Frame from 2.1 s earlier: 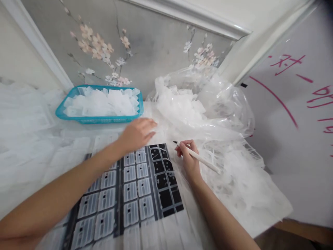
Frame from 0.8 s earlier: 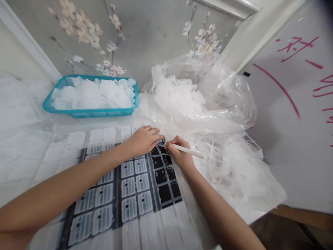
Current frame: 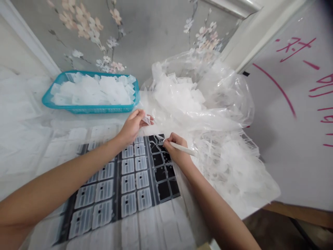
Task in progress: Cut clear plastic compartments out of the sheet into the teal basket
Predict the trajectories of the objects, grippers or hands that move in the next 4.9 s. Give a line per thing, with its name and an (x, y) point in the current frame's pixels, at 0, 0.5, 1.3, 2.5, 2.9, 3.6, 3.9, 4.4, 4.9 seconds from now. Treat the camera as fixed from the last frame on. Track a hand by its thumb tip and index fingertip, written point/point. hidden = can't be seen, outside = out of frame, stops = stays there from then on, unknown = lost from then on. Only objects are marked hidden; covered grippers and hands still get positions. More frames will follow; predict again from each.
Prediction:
white craft knife: (180, 147) (181, 149) (181, 150) (179, 135) (176, 135) (173, 134) (193, 130) (168, 150) (175, 149)
clear plastic compartments: (146, 119) (137, 115) (132, 105) (153, 131) (153, 130) (118, 92) (84, 58) hidden (38, 35)
left hand: (146, 109)/(146, 115) (132, 100)/(134, 111) (142, 108)/(141, 104) (152, 130)/(158, 127) (153, 130)/(158, 127) (125, 83)/(128, 86) (80, 42)/(97, 57) (118, 74)/(128, 79) (24, 20)/(45, 24)
right hand: (166, 142)/(170, 145) (167, 143)/(171, 146) (167, 143)/(171, 147) (165, 131)/(167, 133) (163, 130)/(164, 133) (162, 133)/(164, 135) (164, 113)/(165, 105) (145, 118)/(126, 109) (151, 118)/(131, 99)

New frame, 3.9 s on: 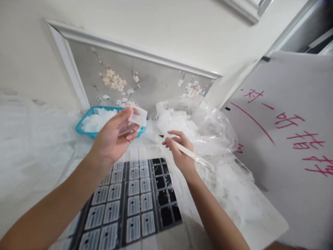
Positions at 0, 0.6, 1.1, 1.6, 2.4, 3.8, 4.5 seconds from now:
white craft knife: (187, 151) (171, 161) (175, 160) (206, 171) (187, 203) outside outside
clear plastic compartments: (136, 117) (148, 133) (106, 101) hidden hidden hidden hidden
left hand: (131, 108)/(135, 112) (146, 121)/(149, 122) (100, 94)/(104, 91) (89, 94)/(95, 98) (141, 167)/(140, 154) outside outside
right hand: (167, 140)/(167, 134) (157, 142)/(149, 138) (161, 143)/(153, 133) (182, 141)/(165, 130) (170, 191)/(171, 192) outside outside

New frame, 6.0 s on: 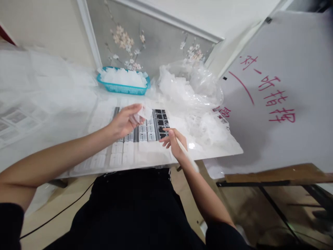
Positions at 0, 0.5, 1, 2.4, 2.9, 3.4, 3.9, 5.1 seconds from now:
white craft knife: (185, 151) (154, 132) (150, 134) (151, 134) (152, 133) (156, 128) (178, 118) (165, 153)
clear plastic compartments: (144, 112) (140, 117) (139, 118) (140, 120) (141, 118) (140, 65) hidden hidden
left hand: (142, 104)/(142, 107) (137, 112)/(138, 111) (137, 113)/(140, 110) (139, 115)/(142, 111) (141, 115)/(142, 112) (144, 69)/(143, 64) (149, 68)/(149, 72) (145, 151)/(148, 150)
right hand: (167, 132)/(162, 131) (144, 121)/(143, 120) (138, 124)/(139, 121) (143, 121)/(140, 120) (142, 121)/(142, 117) (149, 114)/(148, 111) (171, 105)/(164, 106) (151, 150)/(154, 153)

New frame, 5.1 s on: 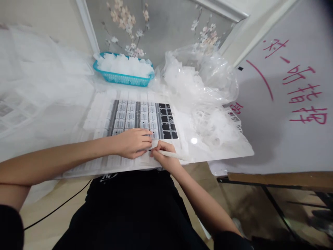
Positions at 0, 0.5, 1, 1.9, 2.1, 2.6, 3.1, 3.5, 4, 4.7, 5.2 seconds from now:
white craft knife: (169, 154) (172, 149) (177, 142) (173, 141) (168, 141) (169, 141) (157, 129) (154, 132) (150, 133) (148, 131) (153, 131)
clear plastic compartments: (153, 144) (132, 116) (154, 132) (139, 113) (145, 131) (121, 96) (139, 112) (139, 114) (139, 114) (138, 113) (140, 110)
left hand: (147, 151)/(149, 150) (134, 108)/(136, 111) (157, 137)/(160, 134) (150, 117)/(146, 117) (148, 135)/(148, 133) (126, 87)/(129, 92) (137, 104)/(139, 107) (138, 107)/(140, 110) (136, 105)/(140, 104) (131, 100)/(144, 104) (142, 110)/(144, 103)
right hand: (154, 151)/(156, 154) (159, 146)/(163, 149) (164, 140)/(167, 143) (157, 138)/(160, 141) (154, 138)/(156, 141) (153, 140)/(155, 142) (145, 117)/(145, 108) (141, 122)/(139, 117) (138, 119)/(139, 117) (137, 120)/(140, 116) (144, 116)/(142, 110)

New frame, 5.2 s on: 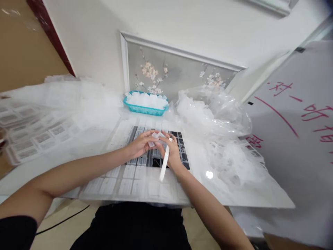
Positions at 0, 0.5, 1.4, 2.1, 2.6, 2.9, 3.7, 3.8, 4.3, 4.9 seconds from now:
white craft knife: (165, 159) (172, 156) (185, 159) (184, 159) (180, 157) (178, 157) (177, 156) (177, 156) (176, 156) (187, 148)
clear plastic compartments: hidden hidden (167, 155) (167, 153) (155, 137) (157, 151) (156, 151) (156, 151) (158, 141) (160, 129)
right hand: (158, 144)/(157, 138) (167, 139)/(167, 133) (174, 157)/(178, 159) (172, 157)/(175, 159) (166, 154)/(169, 156) (164, 156)/(166, 158) (165, 155)/(167, 157) (165, 155)/(167, 157) (164, 156)/(167, 158) (176, 146)/(179, 148)

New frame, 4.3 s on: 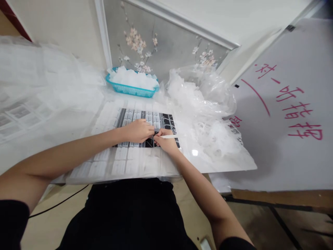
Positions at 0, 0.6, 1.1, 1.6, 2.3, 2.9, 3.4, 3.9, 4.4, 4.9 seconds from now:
white craft knife: (168, 136) (178, 129) (168, 140) (163, 136) (171, 138) (171, 140) (173, 140) (182, 139) (180, 137) (179, 136)
clear plastic compartments: (149, 123) (151, 109) (156, 123) (151, 116) (158, 118) (147, 113) (156, 118) (160, 116) stops
left hand: (151, 136)/(151, 136) (157, 105)/(155, 110) (158, 117)/(158, 120) (152, 112)/(153, 111) (154, 121)/(158, 119) (150, 108)/(148, 109) (155, 111)/(152, 113) (154, 114)/(152, 111) (158, 124)/(158, 118) (157, 124)/(158, 119)
right hand: (155, 137)/(158, 139) (167, 127)/(170, 129) (160, 127)/(158, 123) (154, 123)/(152, 122) (160, 122)/(157, 120) (163, 121)/(160, 122) (160, 124)/(162, 123) (169, 119)/(169, 120) (168, 118)/(166, 119) (167, 119)/(165, 117)

